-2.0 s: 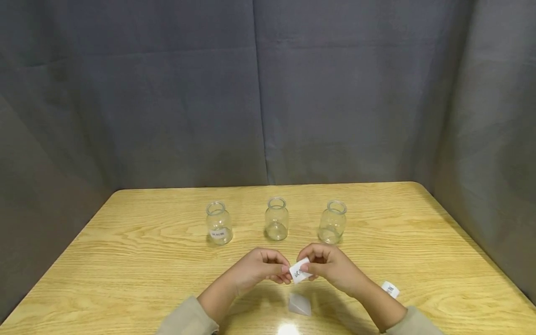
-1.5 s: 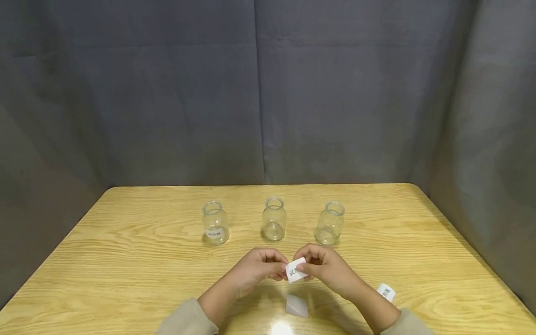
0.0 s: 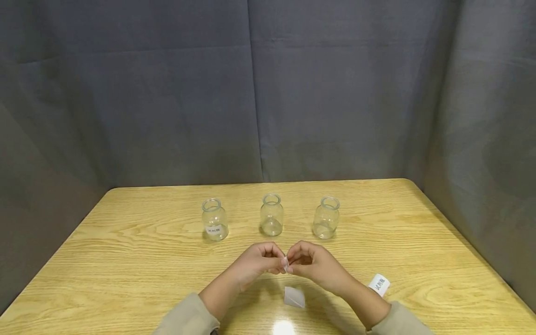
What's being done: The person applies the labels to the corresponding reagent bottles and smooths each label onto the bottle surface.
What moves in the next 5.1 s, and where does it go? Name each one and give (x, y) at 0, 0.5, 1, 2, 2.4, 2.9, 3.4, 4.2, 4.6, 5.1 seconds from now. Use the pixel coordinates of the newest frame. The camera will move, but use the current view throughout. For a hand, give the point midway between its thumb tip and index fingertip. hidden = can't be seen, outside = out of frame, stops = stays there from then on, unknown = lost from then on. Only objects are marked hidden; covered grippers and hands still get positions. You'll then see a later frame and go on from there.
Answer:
white printed label: (286, 264) (293, 268) (292, 274) (288, 260) (282, 258) (276, 264) (277, 254) (276, 242) (276, 235) (275, 228)
blank label backing paper: hidden (281, 267) (275, 269) (250, 297) stops
left hand: (286, 256) (278, 258) (271, 257) (254, 265) (260, 261) (272, 252) (271, 247) (270, 234) (270, 229) (269, 223)
right hand: (286, 259) (291, 257) (291, 264) (291, 256) (284, 252) (279, 253) (283, 244) (283, 235) (283, 228) (281, 222)

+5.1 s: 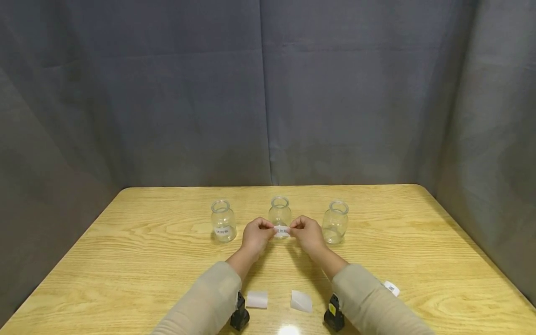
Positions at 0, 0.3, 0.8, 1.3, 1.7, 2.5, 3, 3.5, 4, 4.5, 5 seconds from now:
left hand: (276, 225) (275, 225) (275, 223) (274, 222) (275, 217) (274, 219) (273, 219) (270, 223) (274, 228) (295, 238) (317, 248)
right hand: (289, 225) (288, 224) (288, 223) (289, 218) (287, 216) (287, 219) (288, 219) (295, 222) (305, 226) (322, 235) (345, 246)

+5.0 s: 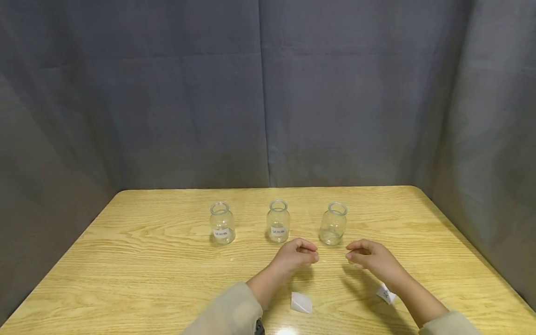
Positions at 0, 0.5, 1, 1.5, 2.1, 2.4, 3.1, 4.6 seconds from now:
white printed label: (386, 294) (386, 294) (386, 294) (386, 294) (388, 293) (386, 292) (371, 271) (330, 263)
left hand: (316, 249) (341, 267) (363, 287) (371, 294) (377, 289) (377, 289) (359, 265) (319, 250)
right hand: (344, 246) (366, 253) (386, 260) (389, 267) (383, 275) (383, 278) (371, 258) (325, 253)

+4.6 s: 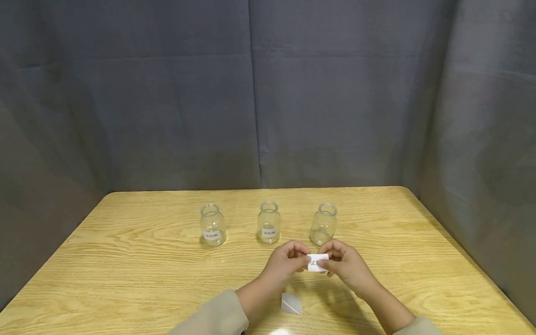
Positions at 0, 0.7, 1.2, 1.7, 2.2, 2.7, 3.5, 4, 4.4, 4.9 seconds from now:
white printed label: (317, 262) (315, 271) (314, 272) (311, 273) (308, 266) (307, 267) (309, 271) (314, 273) (321, 277) (331, 267)
left hand: (309, 250) (304, 262) (303, 264) (303, 264) (300, 260) (303, 261) (303, 261) (298, 258) (302, 261) (306, 265)
right hand: (315, 253) (312, 260) (313, 262) (310, 263) (317, 255) (310, 260) (306, 262) (309, 262) (319, 267) (332, 262)

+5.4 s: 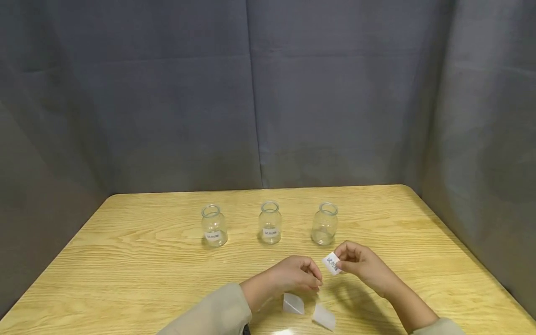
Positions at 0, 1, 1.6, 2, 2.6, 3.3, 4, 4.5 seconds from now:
white printed label: (332, 263) (328, 259) (328, 248) (326, 244) (327, 238) stops
left hand: (318, 275) (320, 248) (318, 240) (319, 237) (319, 230) (318, 230) (318, 229) (317, 224)
right hand: (331, 256) (327, 250) (330, 240) (330, 239) (330, 231) (330, 230) (331, 222) (329, 219)

